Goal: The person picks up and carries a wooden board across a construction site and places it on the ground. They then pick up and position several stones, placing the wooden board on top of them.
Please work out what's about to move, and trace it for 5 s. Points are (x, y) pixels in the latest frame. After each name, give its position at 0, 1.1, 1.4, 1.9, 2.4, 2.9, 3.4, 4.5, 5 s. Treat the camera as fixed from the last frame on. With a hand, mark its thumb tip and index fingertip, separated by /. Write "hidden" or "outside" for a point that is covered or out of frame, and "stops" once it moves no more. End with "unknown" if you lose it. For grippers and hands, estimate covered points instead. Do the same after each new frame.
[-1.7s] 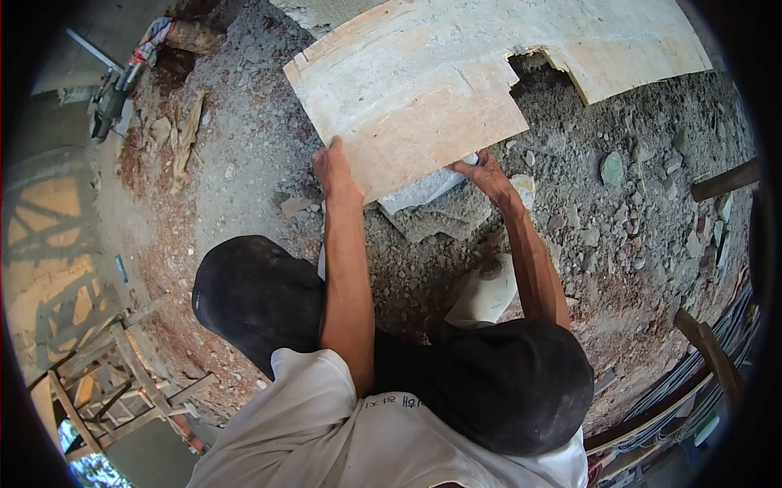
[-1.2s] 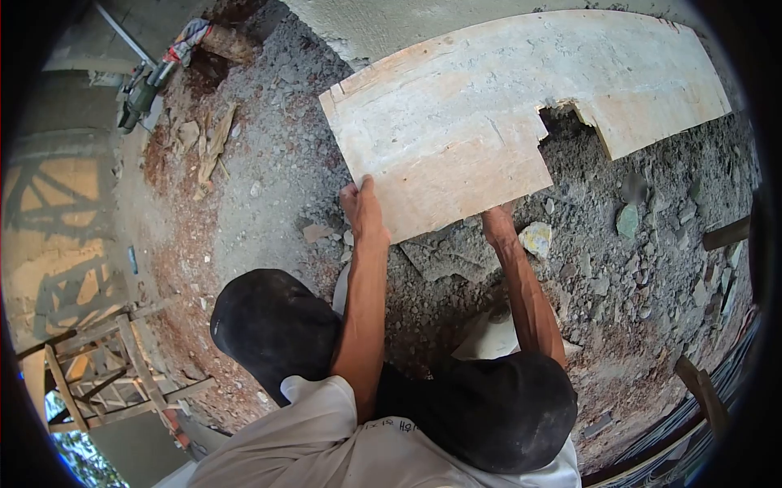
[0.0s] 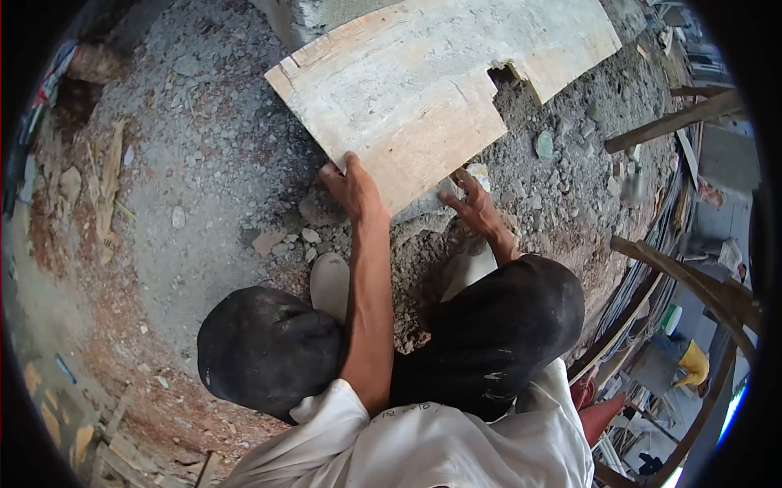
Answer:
notched plywood board: (450, 63) (475, 56) (476, 46) (472, 49) (497, 48) (462, 51) (487, 62) (481, 52) (478, 51)
small flat cream stone: hidden (545, 309) (545, 309) (545, 309) (545, 309) (546, 305) (473, 231) hidden hidden
left hand: (351, 150)/(343, 152) (334, 150)/(337, 158) (331, 145)/(335, 156) (335, 139)/(324, 146) (348, 148)/(339, 157) (333, 137)/(328, 140) (341, 124)/(333, 121) (335, 129)/(337, 142) (330, 138)/(333, 146)
right hand: (444, 192)/(457, 166) (409, 267)/(406, 259) (454, 201)/(478, 179) (437, 201)/(470, 174) (519, 269)/(543, 265) (541, 299)/(546, 300) (464, 252)/(486, 217) (423, 248)/(449, 224) (422, 219)/(451, 184)

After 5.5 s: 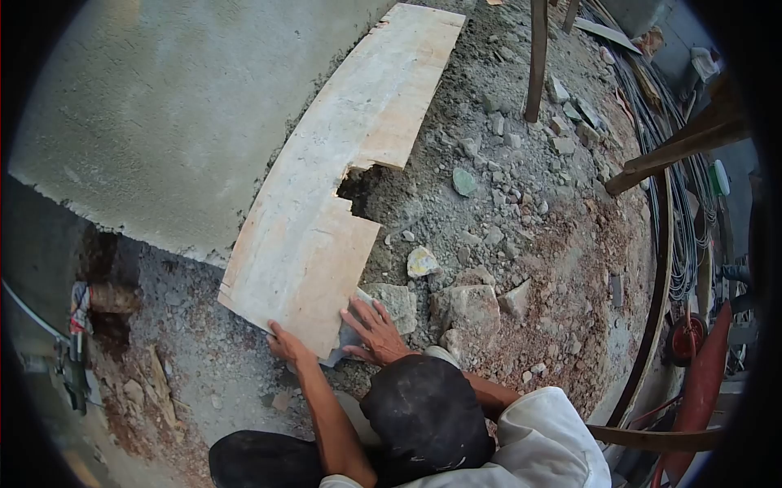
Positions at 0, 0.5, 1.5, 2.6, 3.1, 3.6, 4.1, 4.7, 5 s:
notched plywood board: (318, 177) (319, 171) (332, 161) (277, 236) (268, 241) (291, 203) (274, 212) (288, 189) (253, 183)
flat square grey stone block: (346, 333) (346, 333) (346, 333) (346, 333) (346, 333) (346, 333) (308, 328) (305, 328) (326, 312)
left hand: (269, 319)/(274, 325) (270, 317)/(274, 321) (269, 322)/(275, 324) (248, 332)/(243, 342) (257, 343)/(270, 325) (243, 342)/(271, 322) (265, 331)/(253, 327) (343, 304)/(301, 292) (303, 292)/(271, 287)
right hand: (349, 345)/(346, 309) (346, 297)/(360, 270) (368, 315)/(381, 288) (355, 301)/(366, 271) (340, 304)/(346, 298) (335, 292)/(344, 295) (353, 266)/(344, 252) (398, 224)/(370, 228) (369, 228)/(340, 225)

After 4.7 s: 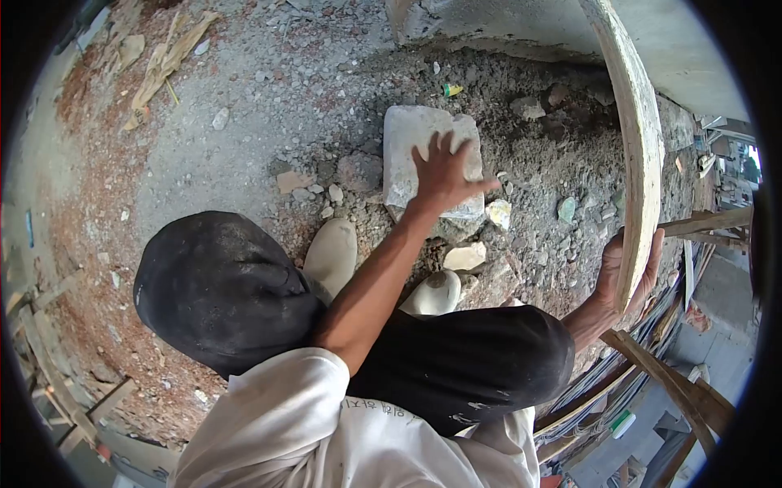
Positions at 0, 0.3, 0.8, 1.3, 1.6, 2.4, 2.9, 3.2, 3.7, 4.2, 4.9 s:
notched plywood board: (641, 140) (650, 118) (645, 128) (628, 123) (618, 106) (546, 91) (533, 93) stops
flat square grey stone block: (430, 159) (436, 164) (444, 192) (452, 170) (427, 114) (388, 109) stops
small flat cream stone: (464, 256) (464, 256) (464, 256) (464, 256) (464, 256) (464, 256) (464, 256) (464, 256) (464, 256) (464, 256) (443, 202)
left hand: (494, 187)/(465, 136) (443, 132)/(417, 94) (433, 166)/(400, 146) (446, 152)/(413, 121) (404, 90)/(374, 79) (365, 73)/(368, 82) (404, 97)/(371, 75) (402, 94)/(371, 75) (412, 102)/(379, 75) (415, 130)/(399, 133) (429, 142)/(413, 137)
right hand: (660, 241)/(651, 223) (667, 233)/(658, 209) (655, 233)/(645, 200) (636, 233)/(627, 204) (628, 216)/(618, 190) (496, 169)/(498, 158) (473, 160)/(471, 154) (473, 161)/(463, 164) (518, 197)/(499, 195) (477, 255)/(498, 232) (468, 260)/(477, 245)

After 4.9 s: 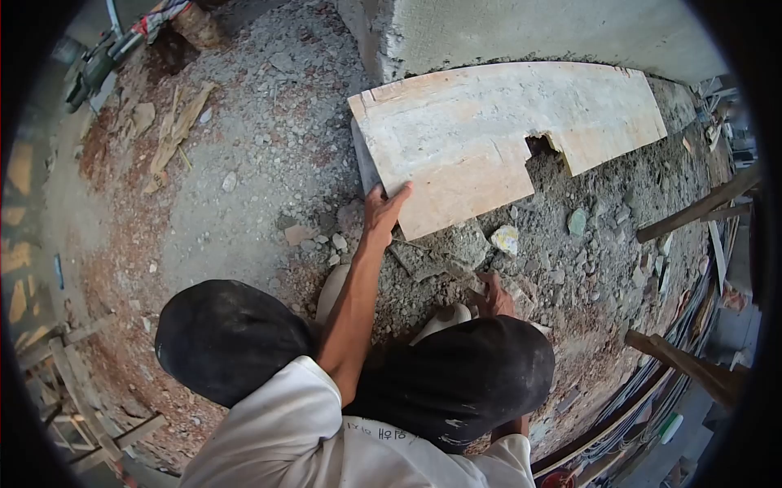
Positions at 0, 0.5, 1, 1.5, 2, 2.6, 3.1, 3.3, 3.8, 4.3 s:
notched plywood board: (507, 116) (497, 105) (490, 96) (495, 134) (479, 123) (463, 108) (449, 118) (464, 135) (519, 119) (526, 117)
small flat cream stone: (439, 235) (407, 195) (392, 119) hidden hidden hidden hidden hidden hidden hidden
yellow-stained white stone: (505, 239) (505, 239) (505, 239) (505, 239) (504, 236) (482, 226) (453, 170) hidden hidden hidden
left hand: (411, 183)/(399, 180) (434, 167)/(430, 172) (437, 168)/(430, 168) (434, 136)/(426, 140) (429, 136)/(418, 131) (427, 137)/(413, 126) (430, 140)/(417, 130) (415, 147)/(407, 146) (393, 171)/(387, 195) (394, 168)/(387, 190)
right hand: (471, 291)/(479, 275) (429, 235)/(437, 214) (396, 139)/(383, 119) (426, 221)/(434, 199) (509, 244)/(509, 227) (492, 236)/(491, 217) (427, 176)/(436, 166) (463, 192)/(476, 183) (478, 207)/(485, 198) (465, 209)/(479, 198)

